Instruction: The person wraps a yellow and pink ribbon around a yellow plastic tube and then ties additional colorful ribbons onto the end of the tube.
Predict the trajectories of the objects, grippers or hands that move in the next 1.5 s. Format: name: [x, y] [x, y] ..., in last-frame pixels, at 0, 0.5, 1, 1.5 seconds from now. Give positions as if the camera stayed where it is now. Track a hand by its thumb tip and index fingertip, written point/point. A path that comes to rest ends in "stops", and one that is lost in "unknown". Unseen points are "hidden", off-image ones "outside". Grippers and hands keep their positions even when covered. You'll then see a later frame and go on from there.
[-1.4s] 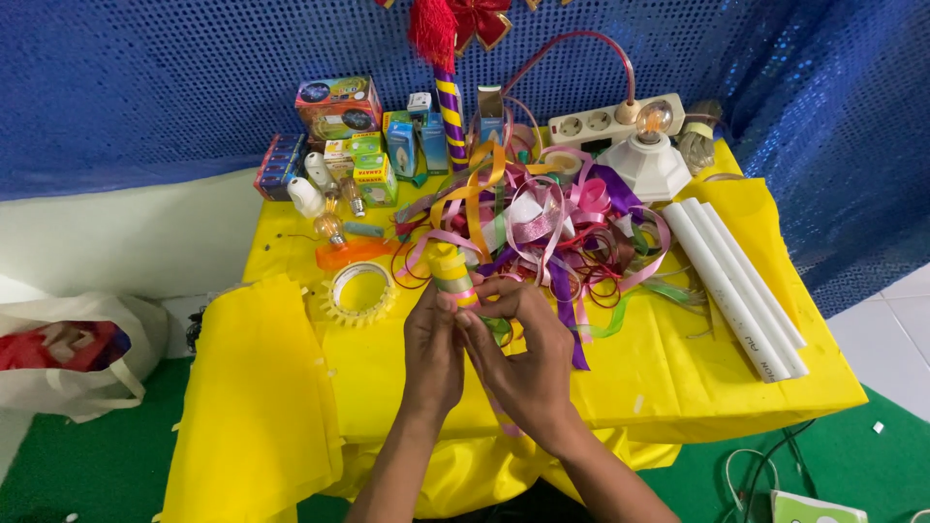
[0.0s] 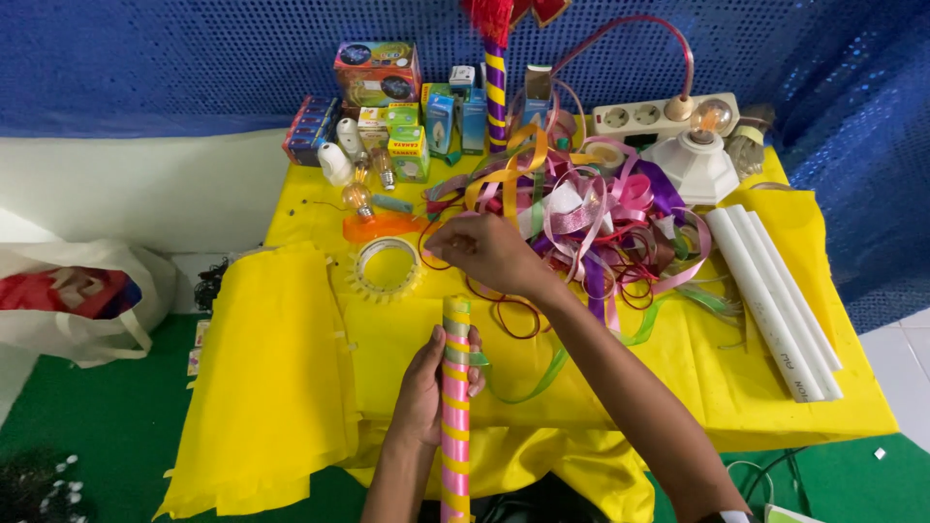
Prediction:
sheer green ribbon: [529, 392] [512, 402] stops
left hand: [439, 327]/[471, 334] [428, 339]/[460, 340] stops
right hand: [434, 248]/[427, 247] [361, 238]/[356, 255] [361, 240]/[356, 254] [435, 232]/[431, 245]

